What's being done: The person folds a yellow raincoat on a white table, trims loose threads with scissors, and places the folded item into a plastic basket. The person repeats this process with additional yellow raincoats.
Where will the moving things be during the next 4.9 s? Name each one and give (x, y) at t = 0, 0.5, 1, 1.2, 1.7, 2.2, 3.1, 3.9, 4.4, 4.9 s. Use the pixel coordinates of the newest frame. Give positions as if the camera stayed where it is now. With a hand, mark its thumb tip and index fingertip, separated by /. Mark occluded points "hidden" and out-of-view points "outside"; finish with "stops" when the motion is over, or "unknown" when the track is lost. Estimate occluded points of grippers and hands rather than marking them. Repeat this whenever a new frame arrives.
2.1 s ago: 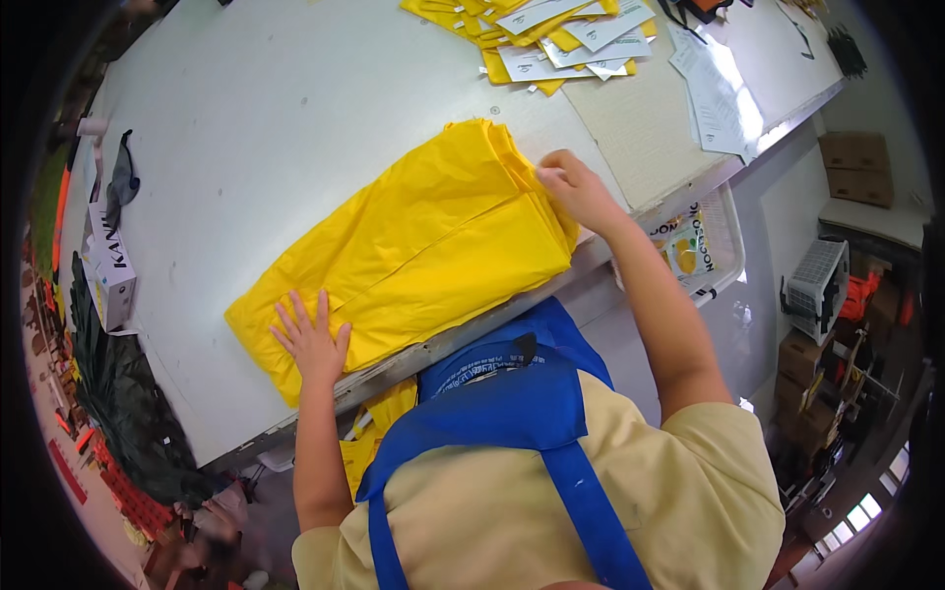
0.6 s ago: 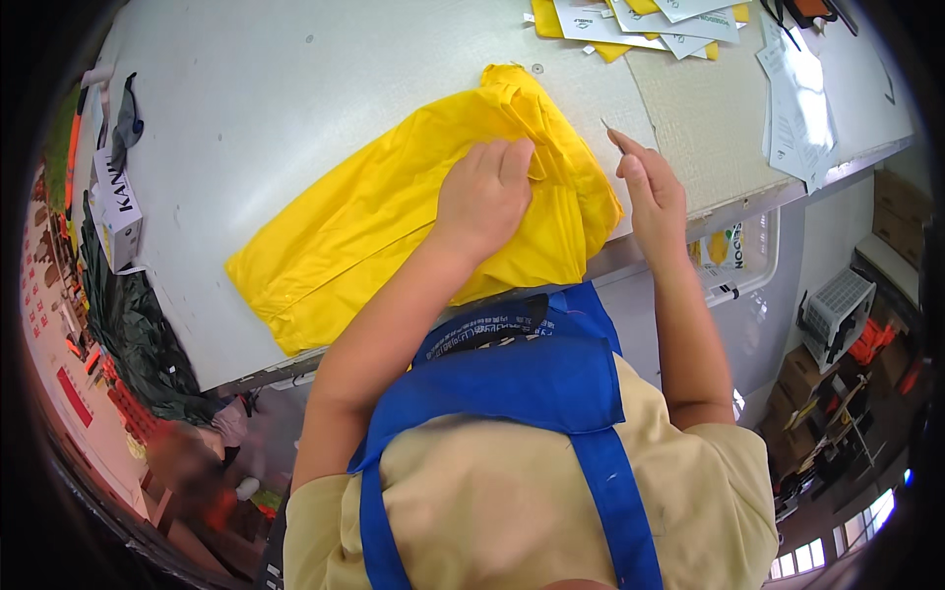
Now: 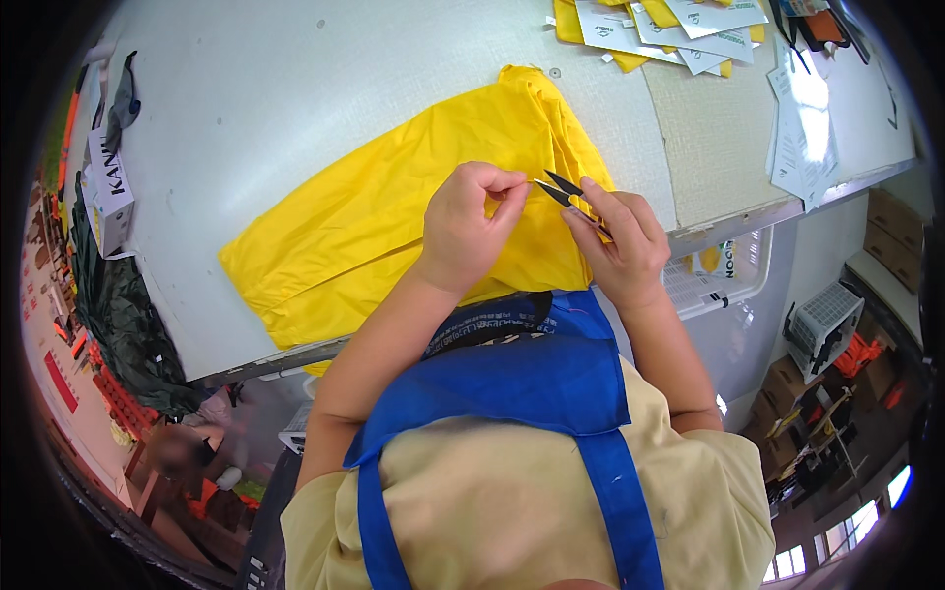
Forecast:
yellow raincoat: (406, 211) (413, 213) (409, 214) (407, 215) (403, 215) (412, 215) (381, 235) (393, 227) (390, 234) (386, 231)
thread snips: (573, 199) (577, 204) (602, 202) (584, 205) (582, 201) (661, 113) (684, 116) stops
left hand: (524, 189)/(504, 178) (532, 200)/(530, 201) (528, 194)/(518, 195) (525, 190)/(509, 189) (518, 189)/(501, 182) (522, 225)/(527, 192) (294, 329)/(277, 305) (326, 286)/(290, 268) (329, 290)/(297, 270) (292, 244)/(263, 224)
right hand: (571, 212)/(586, 182) (574, 222)/(589, 194) (595, 221)/(611, 188) (581, 220)/(595, 189) (579, 212)/(590, 183) (632, 143)/(658, 112) (598, 161)/(610, 138) (630, 215)/(647, 219) (532, 144)/(547, 96) (540, 140)/(563, 92)

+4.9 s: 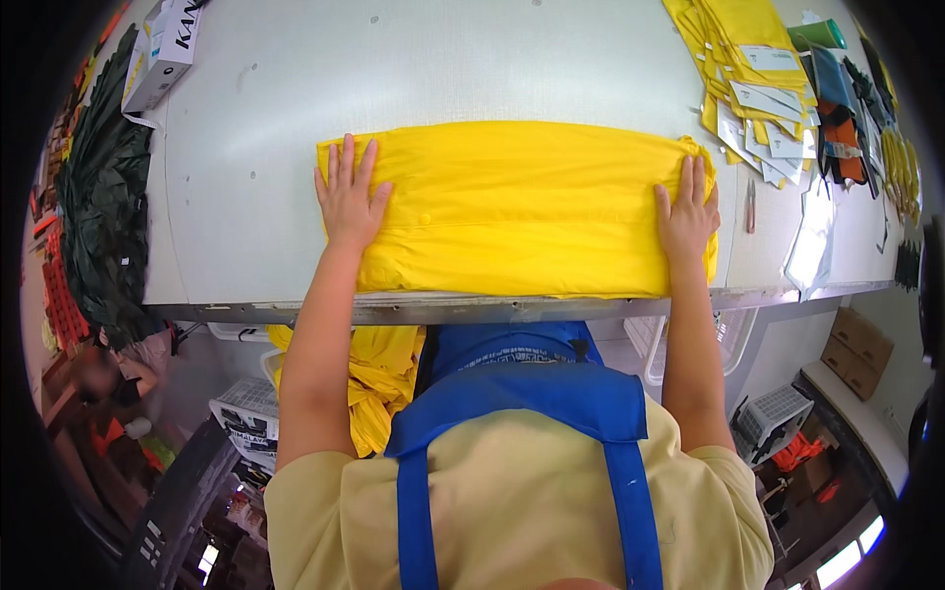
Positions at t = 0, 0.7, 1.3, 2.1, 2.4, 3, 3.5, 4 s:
yellow raincoat: (520, 206) (554, 207) (648, 199) (638, 203) (616, 185) (588, 180) (601, 204) (577, 185)
left hand: (383, 182)/(366, 145) (543, 214)/(527, 136) (556, 232)/(547, 215) (557, 228)/(531, 204) (445, 180)/(499, 178) (542, 230)/(532, 204) (554, 243)/(537, 218) (602, 243)/(599, 237)
right hand: (660, 186)/(688, 159) (563, 199)/(553, 164) (573, 200)/(567, 168) (686, 255)/(699, 234) (650, 246)/(695, 225) (653, 162)/(632, 156) (667, 215)/(646, 194) (625, 279)/(651, 206)

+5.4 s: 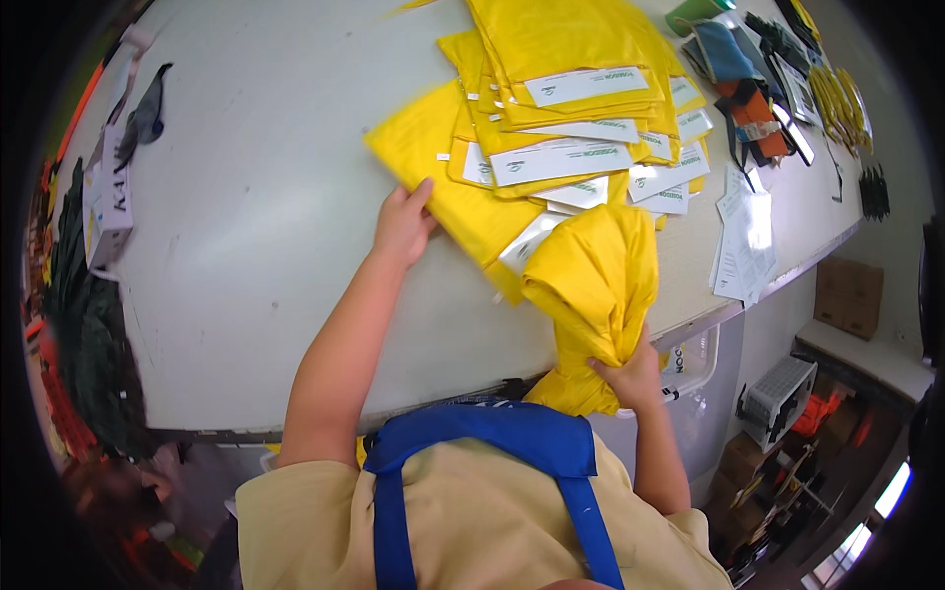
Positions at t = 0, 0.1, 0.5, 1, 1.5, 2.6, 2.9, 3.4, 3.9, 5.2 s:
yellow raincoat: (594, 295) (597, 293) (497, 276) (515, 267) (486, 319) (482, 358) (446, 426) (477, 366) (510, 294) (465, 335)
yellow Poseidon packaging pouch: (458, 184) (419, 217) (371, 288) (374, 308) (358, 298) (360, 271) (363, 254) (363, 254) (355, 230) (265, 353)
left hand: (429, 178)/(434, 170) (375, 229)/(376, 215) (357, 338)/(319, 319) (377, 370)/(333, 357) (397, 365)/(398, 342) (377, 377)/(364, 367) (397, 411)/(401, 355) (353, 315)/(327, 299) (385, 287)/(393, 259) (387, 383)/(385, 352)
right hand: (593, 359)/(628, 314) (596, 356)/(632, 307) (526, 336)/(547, 273) (528, 321)/(554, 273) (538, 367)/(531, 310) (519, 387)/(513, 324) (530, 439)/(496, 384) (540, 410)/(531, 360) (538, 335)/(544, 291) (493, 364)/(491, 301)

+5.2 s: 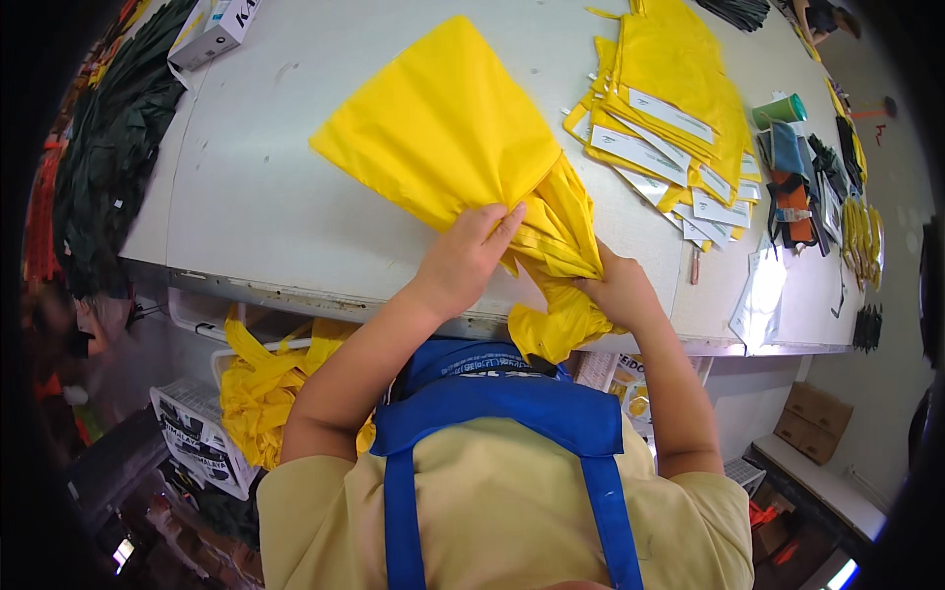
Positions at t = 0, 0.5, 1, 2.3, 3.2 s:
yellow raincoat: (561, 251) (551, 248) (552, 287) (518, 280) (495, 311)
yellow Poseidon packaging pouch: (440, 136) (460, 127) (536, 166) (503, 169) (485, 191)
left hand: (497, 248)/(521, 212) (481, 207)/(499, 175) (527, 250)/(542, 224) (470, 247)/(512, 249) (469, 265)/(506, 276)
right hand: (578, 283)/(593, 232) (575, 289)/(590, 235) (573, 275)/(589, 249) (558, 228)/(560, 206) (468, 241)/(471, 203)

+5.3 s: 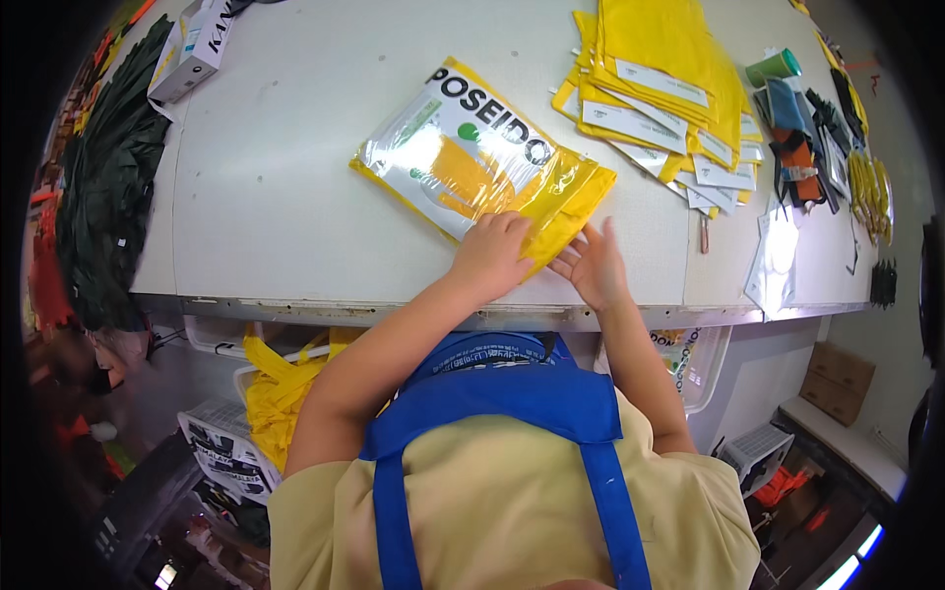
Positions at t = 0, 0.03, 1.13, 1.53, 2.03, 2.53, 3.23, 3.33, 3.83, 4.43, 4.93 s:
yellow raincoat: (569, 214) (569, 215) (567, 208) (592, 161) (449, 240) (485, 263) (500, 252) (504, 244) (517, 253) (499, 266) (501, 259)
yellow Poseidon packaging pouch: (470, 155) (469, 156) (463, 156) (529, 146) (537, 271) (547, 290) (548, 277) (543, 278) (553, 284) (572, 286) (568, 286)
left hand: (541, 255)/(545, 212) (533, 258)/(535, 221) (509, 232)/(513, 214) (569, 225)/(545, 172) (422, 246)/(429, 242) (463, 252)/(490, 252) (470, 241)/(477, 222) (478, 259)/(485, 248) (501, 248)/(505, 247) (510, 246)/(510, 247) (488, 234)/(492, 227)
right hand: (611, 217)/(575, 208) (592, 226)/(563, 223) (558, 231)/(558, 198) (614, 196)/(604, 147) (494, 204)/(504, 170) (512, 242)/(498, 164) (538, 239)/(507, 184) (531, 238)/(515, 184) (532, 253)/(518, 200) (520, 234)/(517, 204) (511, 215)/(517, 192)

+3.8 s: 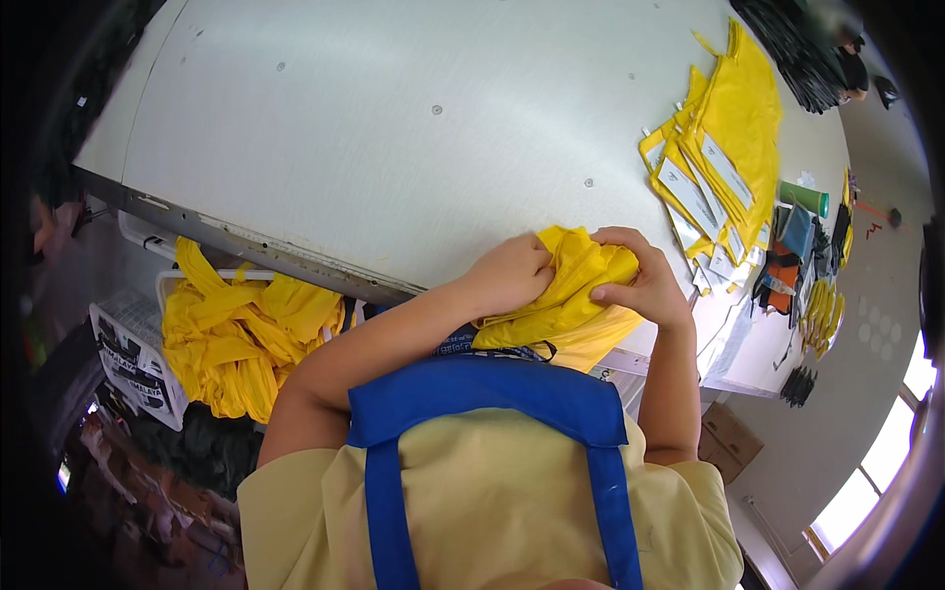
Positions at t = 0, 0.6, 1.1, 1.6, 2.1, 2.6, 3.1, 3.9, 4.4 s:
yellow raincoat: (569, 288) (533, 283) (535, 276) (517, 294) (521, 276) (515, 277) (513, 260) (586, 225) (590, 222)
yellow Poseidon packaging pouch: (594, 333) (595, 330) (590, 327) (600, 317) (594, 305) (582, 303) (598, 276) (636, 290) (643, 288)
left hand: (551, 273)/(546, 267) (542, 261)/(536, 258) (527, 240)/(532, 234) (538, 219)/(537, 210) (537, 223)/(539, 217) (556, 209)/(559, 202) (475, 248)/(482, 247) (544, 224)/(544, 208) (545, 246)/(541, 239)
right hand: (593, 302)/(595, 240) (582, 273)/(589, 239) (574, 244)/(585, 221) (548, 246)/(558, 228) (554, 209)/(574, 193) (562, 199)/(571, 192) (526, 300)/(539, 269) (579, 267)/(600, 232) (582, 263)/(603, 229)

